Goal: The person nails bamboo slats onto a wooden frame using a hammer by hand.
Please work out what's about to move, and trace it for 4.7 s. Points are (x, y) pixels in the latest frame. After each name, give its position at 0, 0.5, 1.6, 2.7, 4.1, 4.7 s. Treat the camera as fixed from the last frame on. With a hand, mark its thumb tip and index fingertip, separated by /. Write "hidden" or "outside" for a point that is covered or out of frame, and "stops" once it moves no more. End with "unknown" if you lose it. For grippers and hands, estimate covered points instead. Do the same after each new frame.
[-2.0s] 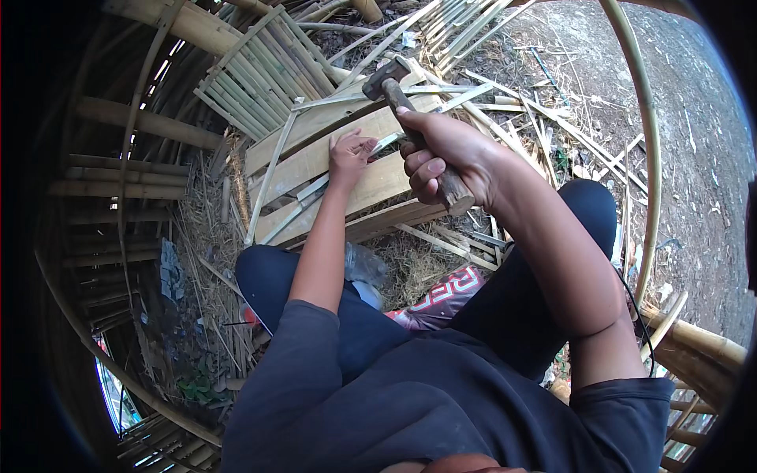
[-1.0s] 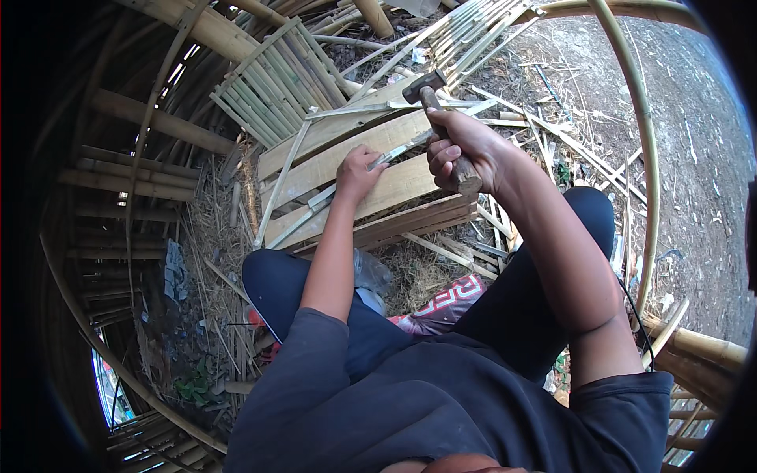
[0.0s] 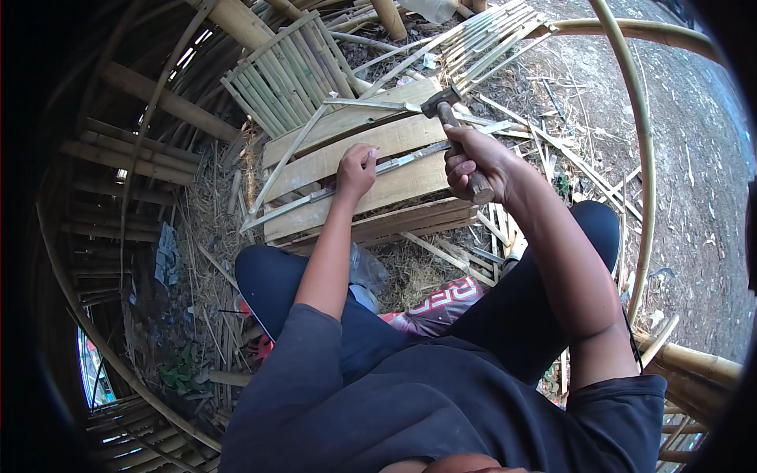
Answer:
wooden-handled hammer: (455, 137) (440, 160) (443, 169) (420, 172) (430, 186) (423, 160)
triangular bamboo slat frame: (367, 162) (365, 166) (357, 171) (357, 171) (354, 175) (351, 173)
left hand: (380, 156)/(380, 154) (368, 147)/(355, 131) (364, 148)/(348, 133) (357, 144)/(345, 133) (346, 145)/(333, 137) (363, 140)/(353, 126)
right hand: (444, 127)/(457, 149) (436, 169)/(456, 195) (436, 200)/(451, 219) (426, 205)/(442, 217) (440, 210)/(464, 227) (434, 191)/(446, 219)

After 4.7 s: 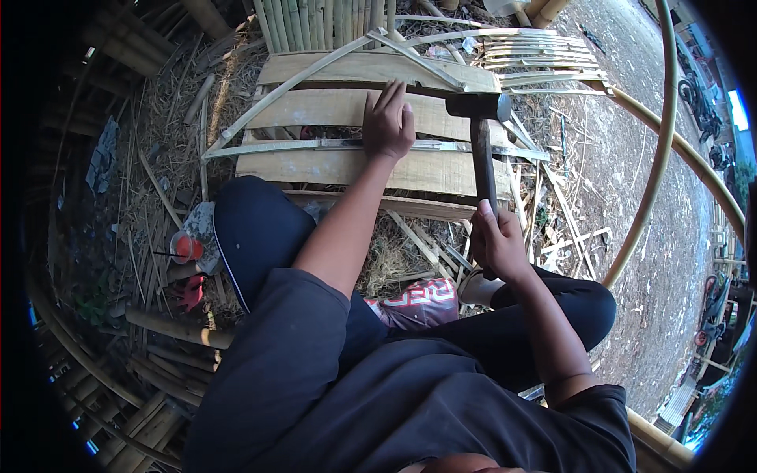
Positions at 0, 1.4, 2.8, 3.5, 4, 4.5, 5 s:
wooden-handled hammer: (483, 163) (443, 134) (472, 144) (469, 147) (469, 142) (463, 147) (451, 142)
triangular bamboo slat frame: (373, 130) (398, 125) (398, 126) (397, 127) (400, 127) (400, 125) (392, 122)
left hand: (405, 101)/(397, 79) (432, 140)/(432, 133) (431, 138)/(432, 131) (432, 137)/(434, 130) (434, 138)/(434, 132) (433, 142)/(434, 133) (420, 147)/(415, 133)
right hand: (481, 201)/(481, 233) (443, 165)/(453, 172) (436, 196)/(442, 196) (453, 224)/(459, 220) (466, 180)/(468, 186) (475, 169)/(491, 171) (463, 186)/(479, 177)

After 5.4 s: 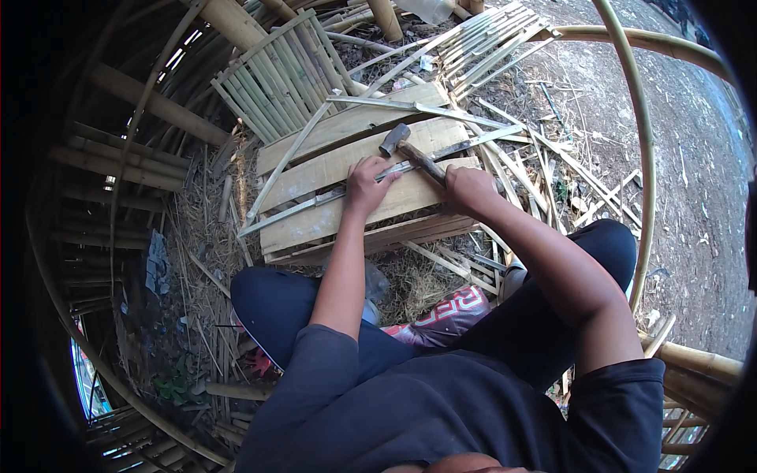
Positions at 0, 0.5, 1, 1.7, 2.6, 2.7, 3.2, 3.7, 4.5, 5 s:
wooden-handled hammer: (421, 161) (421, 161) (423, 159) (423, 156) (421, 154) (422, 154) (421, 152) (421, 151) (442, 127) (447, 136)
left hand: (400, 176)/(391, 167) (397, 174)/(391, 166) (395, 172)/(390, 166) (356, 167)/(352, 181) (360, 179)/(347, 187) (360, 178)/(347, 185) (373, 182)/(356, 188) (376, 193)/(361, 187) (376, 188)/(363, 186) (373, 186)/(360, 185)
right hand: (447, 195)/(457, 183) (449, 201)/(453, 181) (445, 198)/(450, 183) (450, 181)/(452, 170) (449, 179)/(450, 169) (449, 179)/(450, 168) (449, 177)/(452, 167) (450, 172)/(452, 170) (453, 149)/(470, 164) (460, 159)/(478, 169)

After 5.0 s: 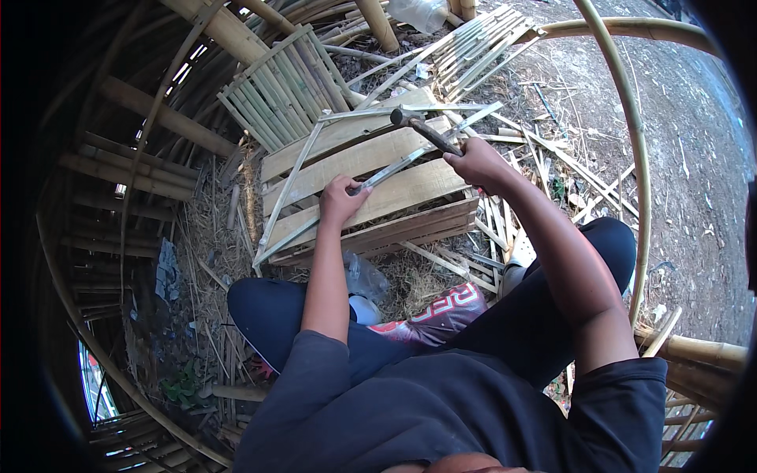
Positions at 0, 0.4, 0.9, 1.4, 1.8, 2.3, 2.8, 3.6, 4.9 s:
wooden-handled hammer: (433, 137) (434, 138) (454, 142) (442, 178) (438, 180) (435, 176) (440, 162) (435, 176) (432, 179)
left hand: (368, 189)/(356, 188) (369, 188)/(357, 190) (375, 159)/(358, 142) (377, 161)/(361, 142) unknown
right hand: (446, 158)/(465, 167) (449, 163)/(467, 178) (452, 175)/(464, 186) (458, 206)/(474, 215) (445, 205)/(471, 224) (439, 193)/(463, 220) (446, 181)/(465, 211) (441, 195)/(463, 222) (440, 194)/(463, 222)

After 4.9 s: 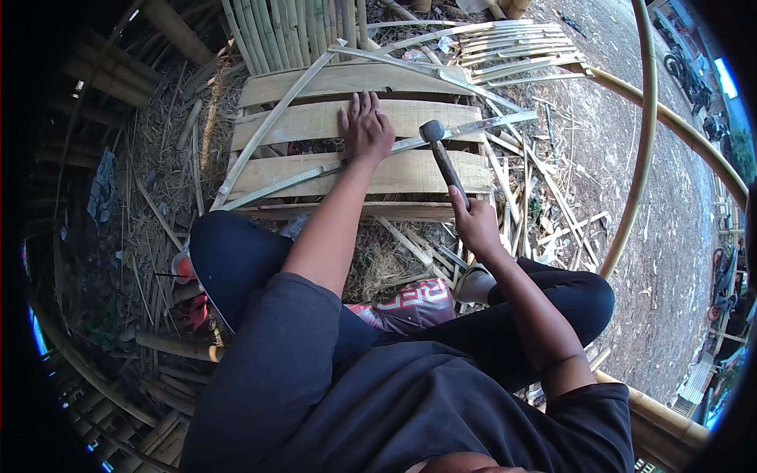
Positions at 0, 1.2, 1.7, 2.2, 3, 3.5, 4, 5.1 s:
wooden-handled hammer: (447, 170) (446, 161) (442, 159) (528, 146) (556, 143) (559, 147) stops
triangular bamboo slat frame: (367, 140) (363, 142) (359, 141) (371, 138) (379, 124) stops
left hand: (379, 116)/(373, 96) (373, 110)/(369, 93) (370, 110)/(366, 94) (405, 135)/(409, 113) (408, 140)/(430, 136) (410, 138)/(421, 137) (412, 138)/(419, 136) (413, 132)/(417, 131)
right hand: (452, 191)/(463, 225) (453, 189)/(466, 215) (452, 186)/(470, 214) (531, 153)/(531, 194) (556, 116)/(550, 138) (557, 122)/(550, 140) (561, 120)/(563, 151) (557, 121)/(560, 152)

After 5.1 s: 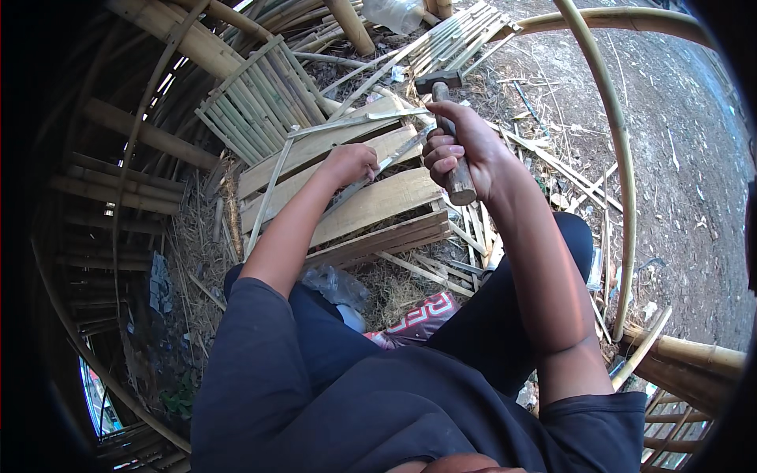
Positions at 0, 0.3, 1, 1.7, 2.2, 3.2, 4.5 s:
wooden-handled hammer: (448, 129) (447, 130) (441, 137) (420, 184) (413, 190) (434, 176) (403, 196)
triangular bamboo slat frame: (344, 176) (344, 177) (348, 180) (344, 191) stops
left hand: (371, 171)/(374, 168) (374, 170)/(374, 169) (362, 166)/(352, 148) (356, 170)/(346, 149) (356, 171)/(346, 151) (357, 167)/(350, 149) (354, 163)/(352, 150)
right hand: (429, 104)/(446, 130) (427, 106)/(444, 131) (423, 118)/(446, 144) (423, 211)/(438, 233) (420, 216)/(442, 235) (425, 203)/(438, 230) (413, 207)/(425, 238)

